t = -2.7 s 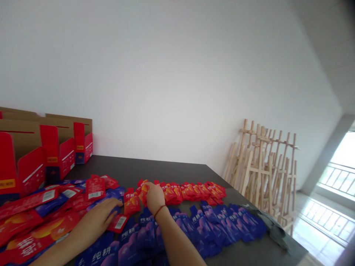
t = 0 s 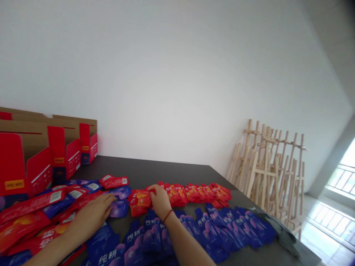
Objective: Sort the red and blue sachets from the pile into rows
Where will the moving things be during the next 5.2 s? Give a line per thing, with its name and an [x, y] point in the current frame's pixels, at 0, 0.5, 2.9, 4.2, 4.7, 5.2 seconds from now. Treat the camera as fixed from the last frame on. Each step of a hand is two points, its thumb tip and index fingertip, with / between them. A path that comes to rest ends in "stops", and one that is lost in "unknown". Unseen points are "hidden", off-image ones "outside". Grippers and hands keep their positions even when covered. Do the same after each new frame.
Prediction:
blue sachet: [102, 241] [102, 241] [102, 241] [110, 235] [108, 229] [108, 229]
blue sachet: [111, 256] [111, 256] hidden outside outside [127, 260]
left hand: [111, 207]/[116, 202] [103, 214]/[115, 207] [92, 227]/[109, 224] [89, 251]/[117, 224] unknown
right hand: [155, 192]/[148, 190] [147, 200]/[145, 202] unknown

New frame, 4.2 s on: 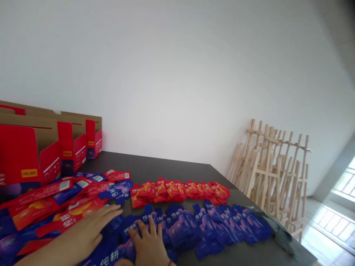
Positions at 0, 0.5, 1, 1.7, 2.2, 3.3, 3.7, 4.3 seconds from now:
blue sachet: [113, 222] [111, 217] [111, 217] [120, 214] [114, 212] [119, 189] [124, 204] [115, 218]
blue sachet: [111, 255] [124, 250] [128, 245] [119, 241] stops
right hand: [116, 262]/[131, 226] outside/[131, 231] [113, 264]/[136, 228] [124, 215]/[130, 205] [110, 229]/[123, 212] [115, 203]/[122, 189] [131, 185]/[129, 191] [118, 209]/[119, 213]

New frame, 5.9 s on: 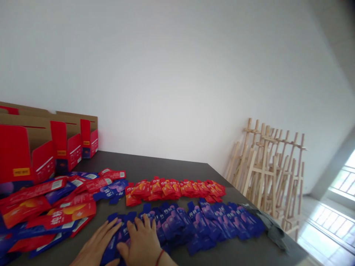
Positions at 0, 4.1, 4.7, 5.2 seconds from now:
blue sachet: [115, 238] [121, 232] stops
blue sachet: [106, 193] [109, 210] [105, 191] [120, 187]
left hand: [114, 259]/[122, 229] [112, 213]/[112, 195] [112, 201]/[105, 219] [106, 198]/[100, 218]
right hand: [118, 246]/[129, 221] [106, 199]/[105, 204] [104, 192]/[105, 191] [123, 181]/[118, 185]

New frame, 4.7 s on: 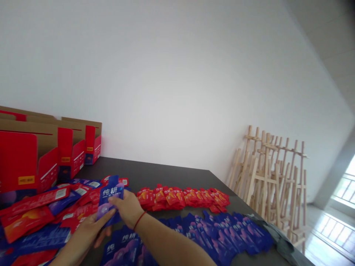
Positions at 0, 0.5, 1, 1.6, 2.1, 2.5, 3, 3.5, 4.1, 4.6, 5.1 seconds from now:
blue sachet: [110, 200] [124, 196] [115, 228] [121, 242] [118, 244] [118, 244] [118, 244] [118, 244] hidden hidden hidden
red sachet: [96, 224] [96, 224] [96, 224] [105, 222] [109, 214] [105, 215] [148, 194] [139, 199] [140, 197] [141, 204] [144, 205]
left hand: [117, 211]/[109, 231] [111, 208]/[104, 230] [111, 208]/[108, 215] [106, 228]/[113, 213] [100, 222]/[115, 215] [108, 219]/[115, 215] [105, 219]/[113, 215] [116, 217]/[122, 216] [129, 210]/[136, 207] [130, 210]/[138, 204] [129, 217]/[132, 223]
right hand: [108, 201]/[109, 200] [127, 189]/[122, 194] [120, 218]/[122, 199] [137, 239]/[133, 221] unknown

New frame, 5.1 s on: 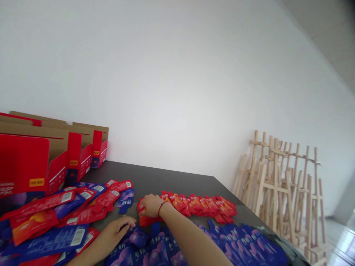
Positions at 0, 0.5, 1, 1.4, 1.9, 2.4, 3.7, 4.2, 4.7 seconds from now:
blue sachet: [126, 199] [124, 196] [120, 203] [119, 202] [139, 236] [141, 246] hidden hidden hidden
red sachet: [122, 186] [122, 186] [122, 186] [122, 186] [122, 186] [122, 186] [116, 190] [123, 200] [128, 208]
left hand: [131, 224]/[134, 230] [122, 218]/[125, 206] [120, 219]/[121, 200] [119, 203]/[113, 196] [123, 238]/[136, 225] [133, 237]/[134, 249] [128, 220]/[129, 224] [128, 216]/[128, 222] [125, 208]/[121, 208]
right hand: [138, 216]/[139, 210] [123, 204]/[125, 203] [124, 199]/[123, 196] [122, 205]/[126, 205] [146, 225]/[147, 227] [144, 258]/[150, 252] [116, 199]/[121, 190] [125, 205]/[130, 202] [134, 213]/[133, 213]

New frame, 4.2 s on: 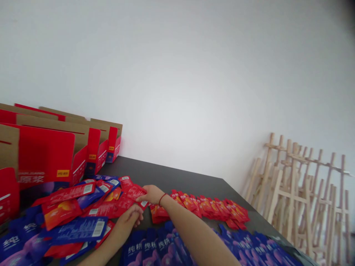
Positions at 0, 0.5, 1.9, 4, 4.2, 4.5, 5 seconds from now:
red sachet: [136, 196] [142, 204] [141, 192] [148, 202] [146, 203] [151, 205] [149, 212]
red sachet: [126, 183] [126, 183] [126, 183] [146, 200] [143, 200] [139, 202] [139, 205]
left hand: [142, 212]/[142, 217] [139, 204]/[136, 203] [133, 209]/[136, 212] [142, 220]/[150, 219] [141, 204]/[147, 212] [145, 207]/[141, 206] [139, 211]/[137, 198]
right hand: [138, 200]/[142, 198] [148, 210]/[146, 209] [141, 192]/[140, 189] [155, 197]/[153, 200] [153, 197]/[149, 204] [150, 193]/[143, 194] [132, 204]/[139, 189]

